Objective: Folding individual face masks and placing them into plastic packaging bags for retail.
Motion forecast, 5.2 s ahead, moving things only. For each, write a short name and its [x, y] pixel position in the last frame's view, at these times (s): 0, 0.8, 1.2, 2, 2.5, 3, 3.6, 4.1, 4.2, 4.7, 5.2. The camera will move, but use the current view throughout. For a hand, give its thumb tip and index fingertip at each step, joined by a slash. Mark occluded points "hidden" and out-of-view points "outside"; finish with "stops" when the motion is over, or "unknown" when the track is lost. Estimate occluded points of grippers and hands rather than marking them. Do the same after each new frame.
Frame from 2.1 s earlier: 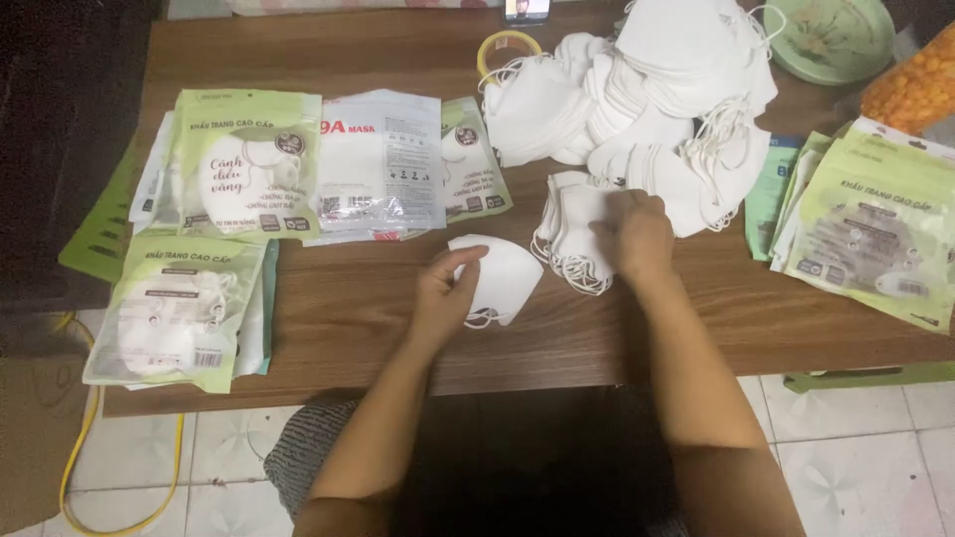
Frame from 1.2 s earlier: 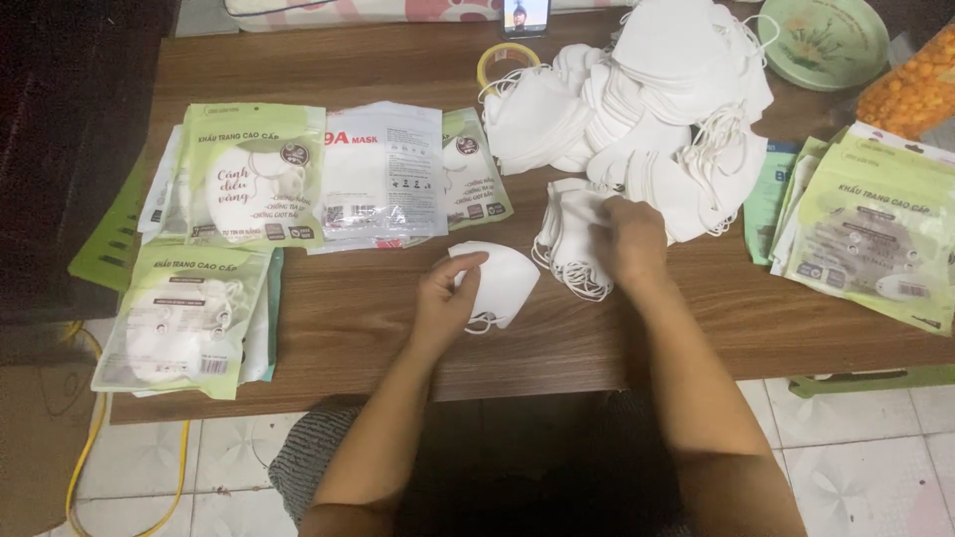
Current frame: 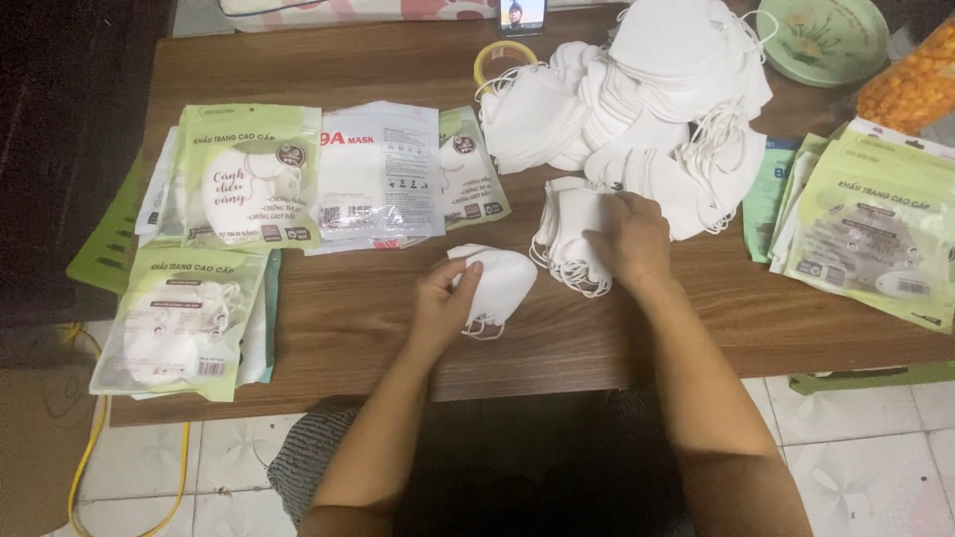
white face mask: [580, 225] [582, 226] [581, 227] [522, 298] hidden hidden hidden hidden hidden hidden hidden
white face mask: hidden hidden hidden hidden hidden [579, 228] [577, 228] [522, 291] [519, 290] [510, 291] hidden
right hand: [596, 232]/[608, 200] [599, 232]/[607, 202] [604, 214]/[604, 203] [520, 269]/[522, 258] [555, 243]/[560, 226] [598, 236]/[615, 201] [596, 220]/[600, 211] [532, 260]/[534, 251] [528, 263]/[530, 253] [529, 262]/[530, 251] [597, 235]/[610, 196]

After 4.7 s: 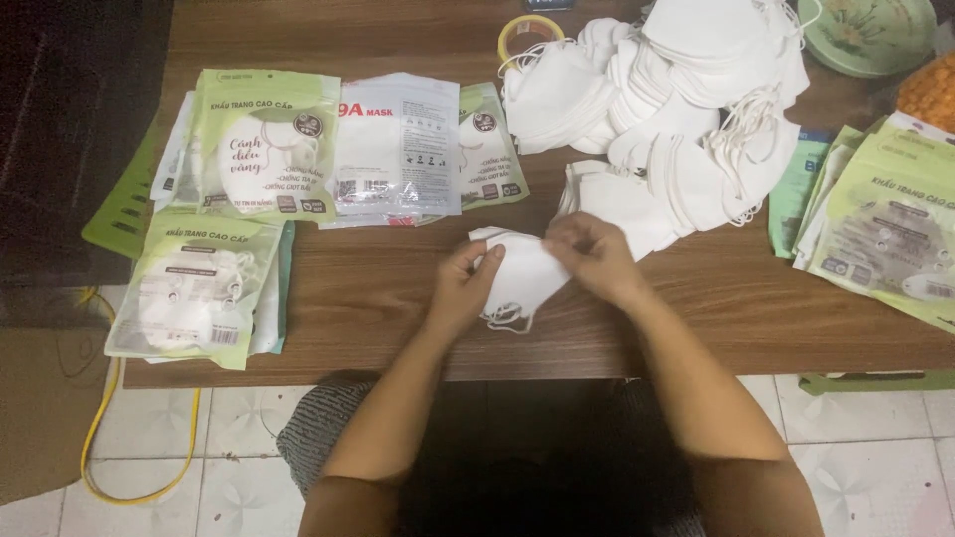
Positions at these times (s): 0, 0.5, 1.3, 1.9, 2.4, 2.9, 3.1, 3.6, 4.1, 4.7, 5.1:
stack of white face masks: [519, 273] [519, 269] [518, 269] [517, 269] [504, 261] [518, 276] [523, 275] [516, 266] [518, 268] [502, 267] [524, 278]
white face mask: hidden [602, 216] [602, 216] [603, 214] [592, 236] [535, 285] [533, 283] hidden hidden hidden hidden
white face mask: hidden hidden hidden hidden hidden hidden hidden [602, 210] [603, 213] [556, 263] [535, 282]
left hand: [501, 248]/[508, 249] [497, 247]/[506, 247] [497, 248]/[504, 249] [497, 247]/[506, 248] [485, 239]/[492, 236] [502, 247]/[509, 247] [508, 250]/[511, 247] [495, 247]/[499, 240] [495, 245]/[499, 241] [492, 243]/[498, 239] [502, 251]/[506, 248]
right hand: [546, 246]/[548, 236] [617, 223]/[632, 184] [624, 225]/[629, 188] [630, 217]/[625, 205] [613, 212]/[616, 202] [537, 253]/[536, 243] [538, 254]/[534, 246] [605, 218]/[611, 190] [627, 224]/[626, 189] [560, 236]/[562, 224] [542, 252]/[541, 245]

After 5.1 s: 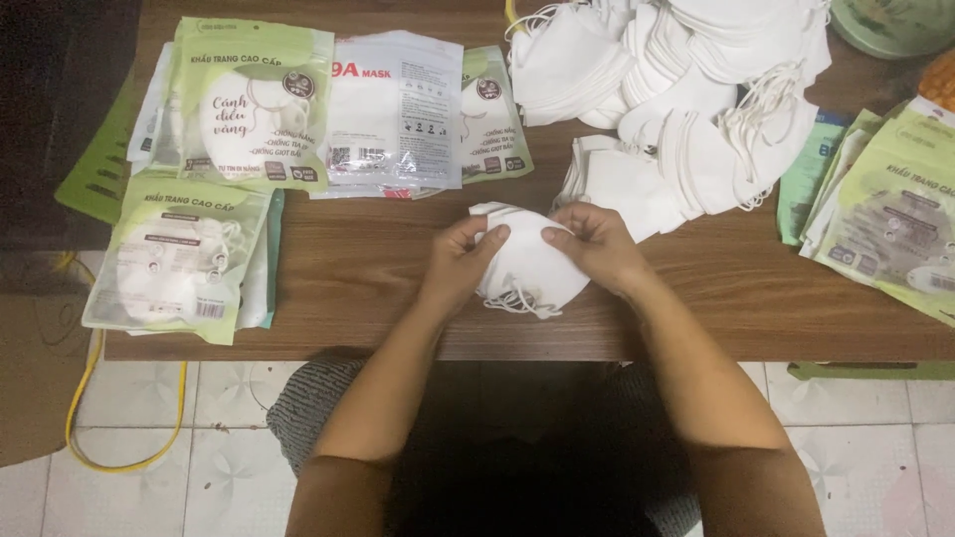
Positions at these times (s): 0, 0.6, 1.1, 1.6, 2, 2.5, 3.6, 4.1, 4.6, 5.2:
stack of white face masks: [525, 258] [522, 249] [521, 249] [519, 247] [519, 246] [519, 248] [515, 253] [508, 238] [514, 256] [513, 253]
white face mask: hidden [611, 189] [611, 189] [617, 191] [623, 200] [623, 201] [549, 264] hidden hidden hidden
left hand: [505, 229]/[508, 226] [503, 230]/[505, 224] [501, 227]/[504, 220] [498, 222]/[502, 219] [497, 222]/[500, 217] [499, 226]/[501, 219] [500, 228]/[506, 221] [483, 215]/[482, 208] [477, 211]/[469, 191] [459, 207]/[492, 202]
right hand: [545, 232]/[544, 224] [615, 200]/[619, 173] [649, 209]/[648, 168] [649, 178]/[656, 166] [658, 191]/[663, 165] [647, 200]/[656, 180] [554, 228]/[555, 218] [560, 228]/[535, 207] [525, 268]/[527, 238] [518, 266]/[529, 256]

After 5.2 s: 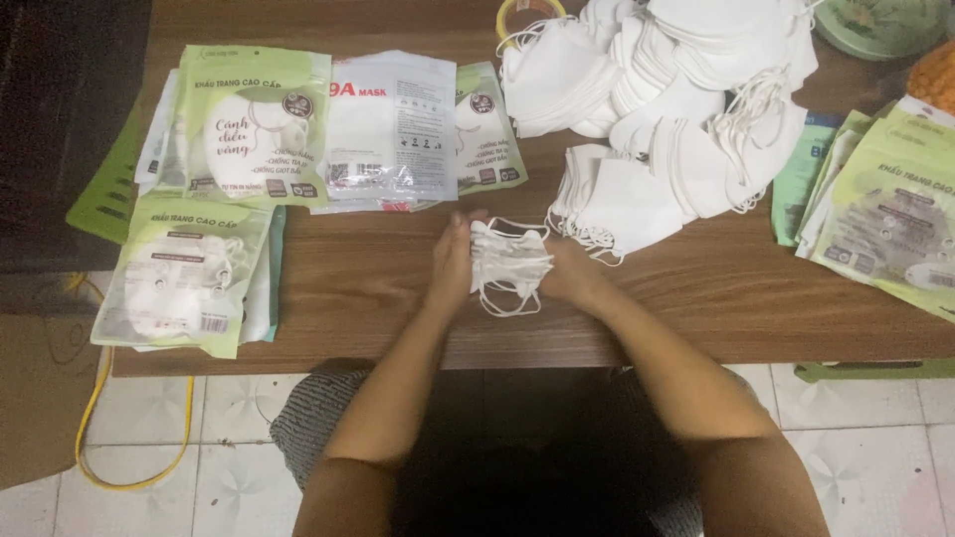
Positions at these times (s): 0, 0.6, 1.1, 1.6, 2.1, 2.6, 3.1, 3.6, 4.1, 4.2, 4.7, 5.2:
stack of white face masks: [509, 261] [520, 271] [500, 241] [517, 250] [522, 255] [523, 261] stops
left hand: [454, 218]/[486, 212] [545, 278]/[519, 229] [480, 211]/[497, 225] [495, 220]/[508, 230] [497, 221]/[517, 225] [495, 232]/[512, 235] [498, 229]/[515, 226] [499, 227]/[512, 227] [498, 227]/[511, 229] [499, 230]/[511, 233] [498, 231]/[511, 238] [501, 230]/[511, 241]
right hand: [515, 274]/[526, 264] [527, 268]/[525, 233] [556, 228]/[542, 209] [563, 234]/[553, 211] [569, 233]/[574, 185] [560, 243]/[552, 228] [553, 243]/[564, 189] [556, 242]/[546, 230] [556, 247]/[572, 186] [559, 239]/[554, 205] [567, 229]/[554, 211] [561, 230]/[561, 199]

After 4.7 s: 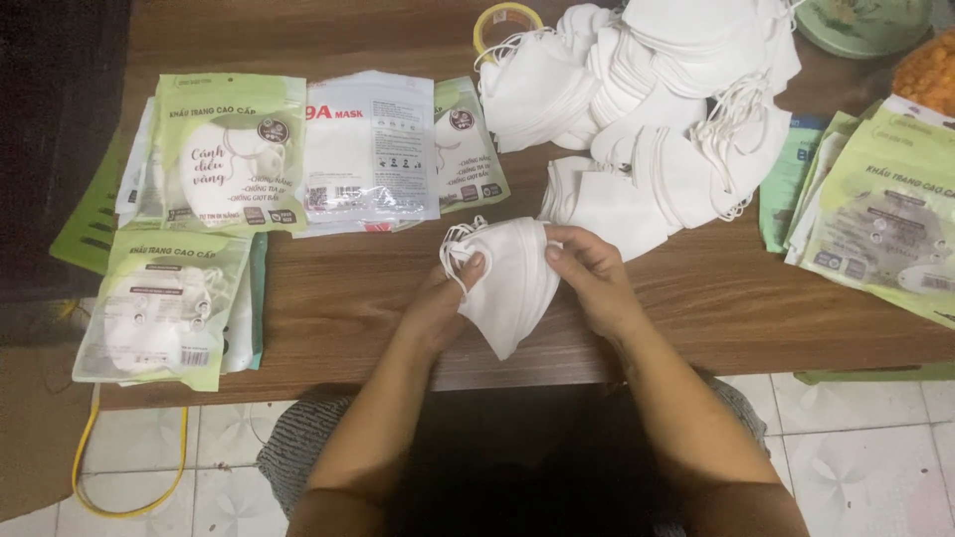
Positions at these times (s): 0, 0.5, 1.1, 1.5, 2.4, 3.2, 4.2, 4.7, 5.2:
stack of white face masks: [509, 282] [511, 283] [508, 284] [508, 282] [509, 282] [510, 281] [511, 280] [507, 291] [505, 261]
left hand: [481, 251]/[496, 255] [484, 249]/[496, 259] [483, 248]/[497, 258] [484, 246]/[499, 252] [487, 247]/[501, 257] [489, 246]/[503, 261] [489, 247]/[503, 258] [504, 287]/[489, 257] [500, 312]/[496, 281]
right hand: [550, 247]/[538, 229] [545, 248]/[544, 215] [550, 247]/[539, 231] [552, 248]/[542, 228] [541, 255]/[537, 223] [544, 248]/[538, 227] [539, 248]/[540, 212] [514, 296]/[515, 252] [527, 285]/[525, 254]

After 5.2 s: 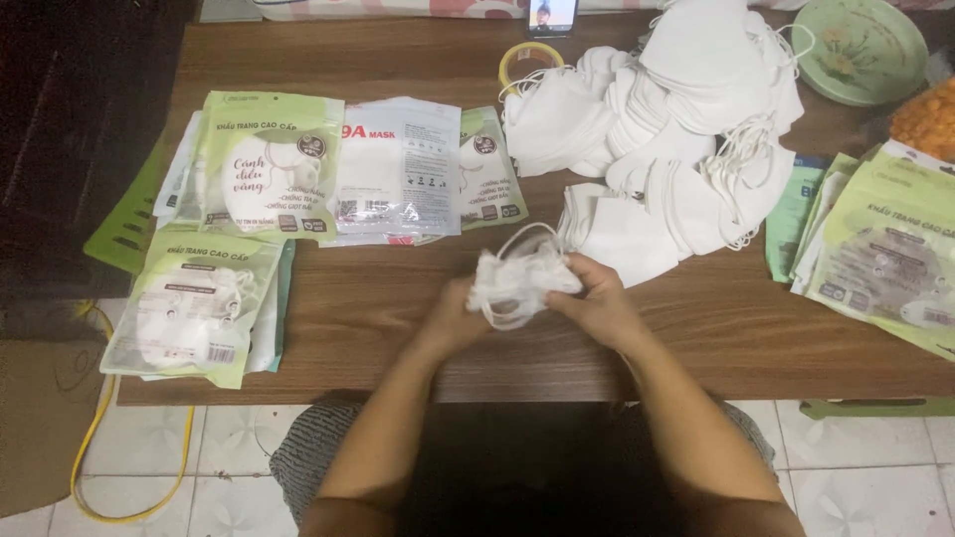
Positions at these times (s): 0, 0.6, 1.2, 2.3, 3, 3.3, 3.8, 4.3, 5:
stack of white face masks: [522, 279] [525, 301] [416, 229] [299, 223] [470, 260] [537, 303] [644, 221] [659, 219] [663, 216]
green plastic packaging bag: [894, 254] [894, 254] [924, 264] [882, 218] [495, 281] [495, 281] [493, 280] [434, 320] [433, 320]
left hand: [516, 327]/[512, 298] [522, 312]/[512, 304] [452, 244]/[445, 253] [349, 251]/[350, 231] [479, 288]/[466, 271] [520, 341]/[532, 328] [518, 341]/[506, 288] [498, 349]/[481, 302] [495, 340]/[477, 308]
right hand: [542, 303]/[541, 273] [542, 306]/[540, 257] [826, 269]/[873, 257] [871, 227]/[869, 218] [578, 266]/[549, 221] [543, 332]/[522, 308] [633, 241]/[654, 199] [647, 229]/[675, 186] [652, 225]/[684, 183]

